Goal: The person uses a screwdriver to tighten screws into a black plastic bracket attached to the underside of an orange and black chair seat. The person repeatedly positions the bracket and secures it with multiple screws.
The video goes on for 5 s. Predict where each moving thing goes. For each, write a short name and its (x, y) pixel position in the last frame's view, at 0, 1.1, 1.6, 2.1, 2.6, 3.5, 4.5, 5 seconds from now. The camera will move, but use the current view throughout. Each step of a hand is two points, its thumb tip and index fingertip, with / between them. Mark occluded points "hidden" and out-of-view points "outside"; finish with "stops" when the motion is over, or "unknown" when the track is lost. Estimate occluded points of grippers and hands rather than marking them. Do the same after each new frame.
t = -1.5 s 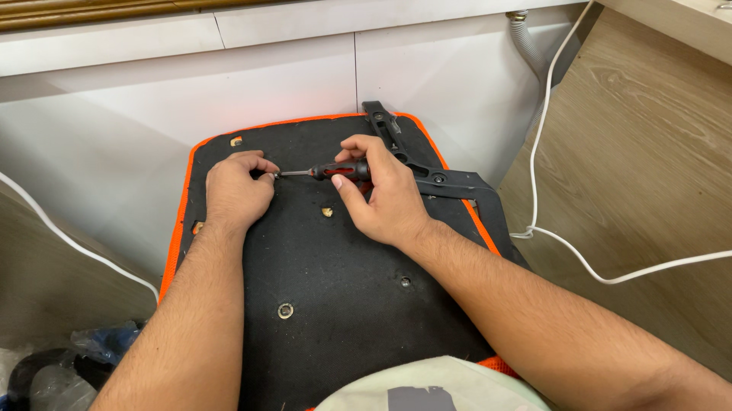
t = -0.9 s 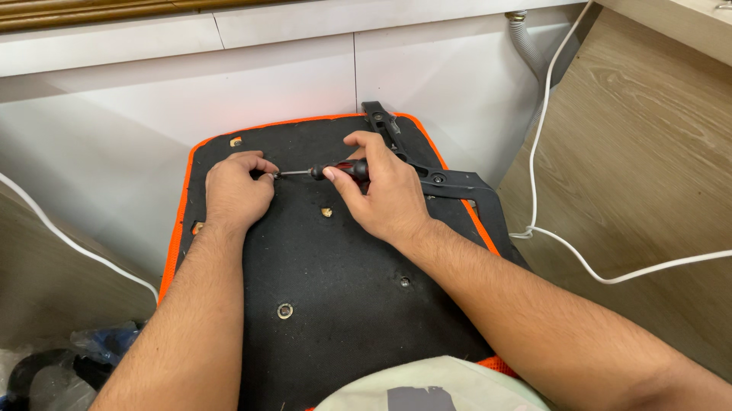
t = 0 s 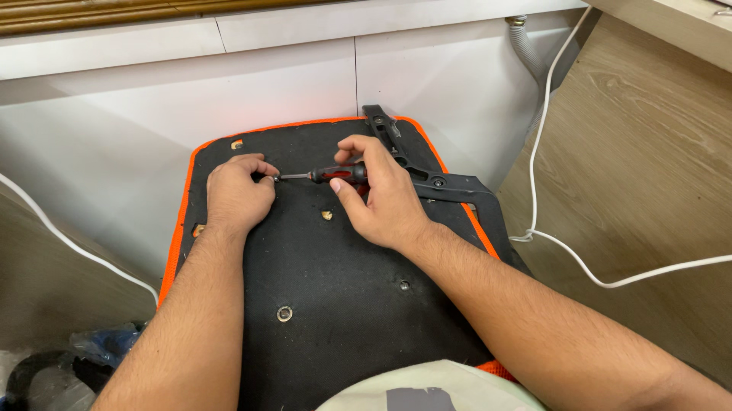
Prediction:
red and black screwdriver: (329, 175) (328, 177) (328, 175) (327, 181) (325, 191) (327, 181) (329, 179) (312, 149)
right hand: (336, 183)/(343, 147) (327, 173)/(342, 164) (329, 183)/(344, 147) (317, 182)/(338, 170) (316, 193)/(341, 187) (325, 196)/(345, 174) (332, 187)/(349, 172) (307, 146)/(327, 120)

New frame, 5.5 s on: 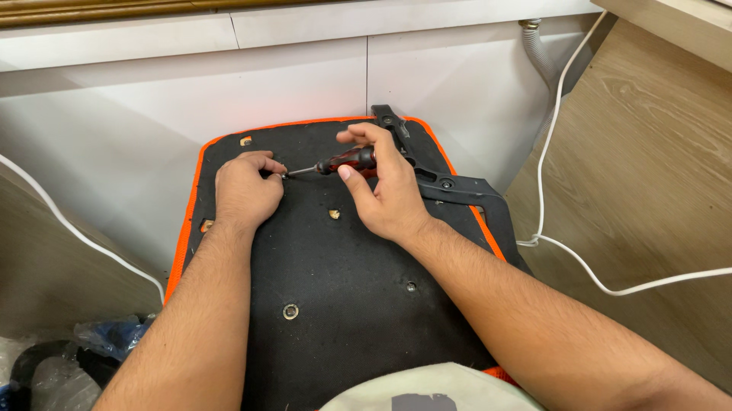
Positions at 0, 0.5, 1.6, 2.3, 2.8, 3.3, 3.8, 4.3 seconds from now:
red and black screwdriver: (336, 163) (333, 164) (335, 165) (337, 161) (336, 162) (338, 163) (334, 159) (325, 153)
right hand: (342, 167)/(351, 129) (333, 165)/(346, 146) (338, 167)/(348, 142) (339, 160)/(353, 123) (337, 162)/(356, 137) (340, 165)/(352, 131) (337, 158)/(353, 141) (320, 160)/(337, 133)

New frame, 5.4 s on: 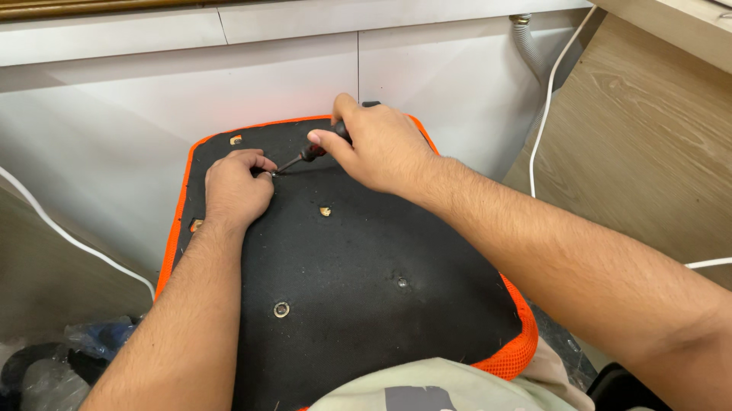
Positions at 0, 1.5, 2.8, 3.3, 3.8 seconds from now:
red and black screwdriver: (317, 147) (315, 163) (327, 160) (335, 171) (336, 177)
left hand: (264, 175)/(271, 172) (262, 172)/(270, 168) (264, 175)/(272, 169) (278, 179)/(274, 174) (282, 174)/(274, 178)
right hand: (328, 144)/(353, 134) (320, 176)/(333, 168) (329, 168)/(352, 157) (340, 184)/(355, 177) (345, 189)/(356, 180)

